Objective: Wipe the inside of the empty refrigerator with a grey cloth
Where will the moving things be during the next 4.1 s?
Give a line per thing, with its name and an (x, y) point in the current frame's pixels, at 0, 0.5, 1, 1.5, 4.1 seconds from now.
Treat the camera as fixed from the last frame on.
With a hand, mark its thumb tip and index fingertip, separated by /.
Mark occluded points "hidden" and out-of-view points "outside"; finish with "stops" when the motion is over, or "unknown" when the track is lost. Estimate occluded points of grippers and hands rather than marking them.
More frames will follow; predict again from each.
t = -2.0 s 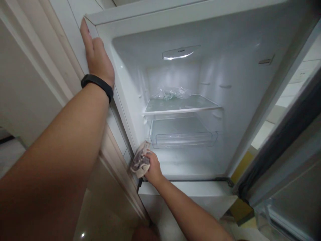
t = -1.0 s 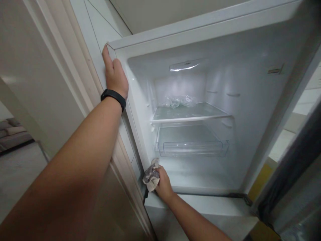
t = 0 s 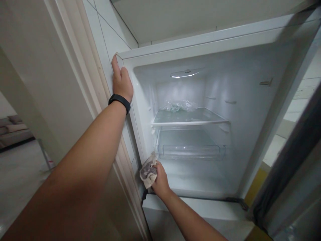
grey cloth with cream border: (148, 172) (145, 109) (146, 148) (143, 104) (237, 236)
left hand: (123, 62)/(116, 55) (122, 63)/(117, 55) (124, 66)/(117, 52) (127, 67)/(120, 53) (225, 214)/(242, 209)
right hand: (148, 175)/(150, 166) (143, 108)/(145, 98) (145, 151)/(146, 142) (141, 106)/(143, 96) (246, 228)/(238, 205)

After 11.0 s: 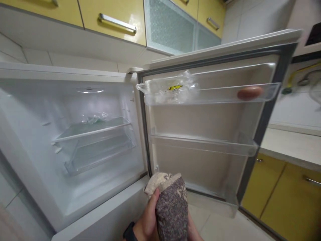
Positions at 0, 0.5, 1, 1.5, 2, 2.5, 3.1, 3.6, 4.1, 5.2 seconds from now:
grey cloth with cream border: (170, 204) (246, 193) (230, 148) (156, 137) (168, 145) (237, 141) (253, 153) (288, 180) (249, 204) (174, 191)
white refrigerator door: (201, 137) (194, 137) (196, 136) (191, 132) (191, 133) (190, 134) (187, 134) (189, 133) stops
left hand: (158, 187)/(170, 186) (178, 186)/(175, 173) (163, 192)/(164, 185) (163, 192)/(165, 184) (159, 193)/(164, 183) (162, 192)/(166, 182) (162, 192)/(165, 179) (164, 190)/(164, 180) (162, 190)/(163, 180) (162, 194)/(166, 181)

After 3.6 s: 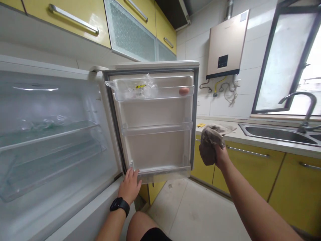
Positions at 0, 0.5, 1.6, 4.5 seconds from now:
grey cloth with cream border: (211, 143) (197, 168) (148, 178) (131, 207)
left hand: (139, 180)/(139, 171) (137, 180)/(138, 171) (137, 183)/(140, 171) (120, 199)/(133, 195)
right hand: (212, 141)/(208, 138) (195, 166)/(196, 163) (152, 191)/(151, 175) unknown

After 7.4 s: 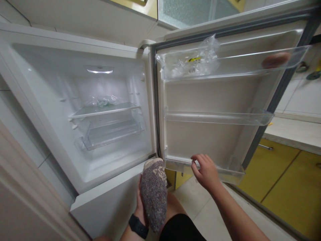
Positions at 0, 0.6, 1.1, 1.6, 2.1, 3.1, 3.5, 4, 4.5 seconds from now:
grey cloth with cream border: hidden (144, 117) (154, 88) (157, 131) (157, 141) (156, 110) (160, 153) (158, 148) (159, 173)
right hand: (192, 162)/(191, 162) (190, 160)/(192, 165) (189, 161)/(189, 165) (189, 162)/(189, 166) (186, 164)/(191, 169) (189, 162)/(195, 167) stops

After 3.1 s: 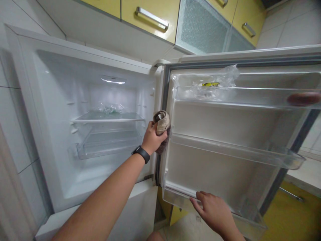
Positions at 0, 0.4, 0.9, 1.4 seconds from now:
grey cloth with cream border: (162, 128) (158, 177) (158, 171) (154, 203)
left hand: (165, 131)/(165, 126) (161, 179)/(162, 171) (152, 157)/(158, 158) (152, 184)/(159, 190)

